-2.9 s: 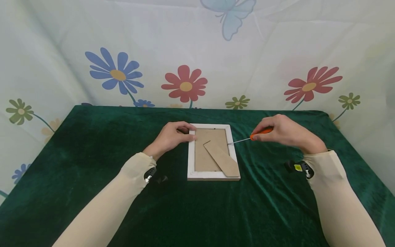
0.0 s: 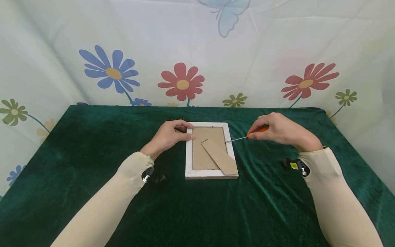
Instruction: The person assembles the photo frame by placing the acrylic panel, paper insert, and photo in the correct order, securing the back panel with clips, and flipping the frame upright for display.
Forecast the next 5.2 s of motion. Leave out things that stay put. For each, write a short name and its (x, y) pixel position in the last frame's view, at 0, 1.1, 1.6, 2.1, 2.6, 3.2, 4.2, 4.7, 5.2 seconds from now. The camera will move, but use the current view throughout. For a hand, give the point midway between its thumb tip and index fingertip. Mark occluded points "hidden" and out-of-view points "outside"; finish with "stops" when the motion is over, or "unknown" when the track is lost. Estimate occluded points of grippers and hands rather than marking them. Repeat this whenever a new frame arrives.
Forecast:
orange-handled screwdriver: (249, 136) (249, 135) (249, 135) (248, 134) (247, 135) (247, 134) stops
right hand: (245, 137) (245, 136) (244, 136) (243, 136) (241, 137) (241, 135) (237, 133) stops

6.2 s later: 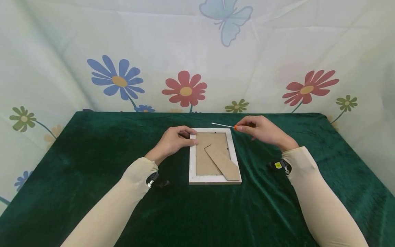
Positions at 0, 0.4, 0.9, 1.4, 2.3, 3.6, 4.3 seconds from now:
orange-handled screwdriver: (236, 128) (238, 131) (239, 131) (239, 132) (238, 132) stops

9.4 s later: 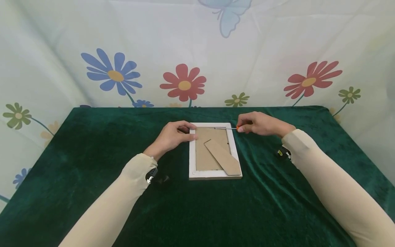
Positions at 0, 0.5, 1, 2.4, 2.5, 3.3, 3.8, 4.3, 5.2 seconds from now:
orange-handled screwdriver: (238, 128) (238, 128) (235, 125) (222, 137) (221, 137) (219, 138) (219, 139) stops
right hand: (233, 130) (233, 128) (230, 127) (221, 135) (220, 135) (217, 136) (217, 137) (217, 139) (218, 141)

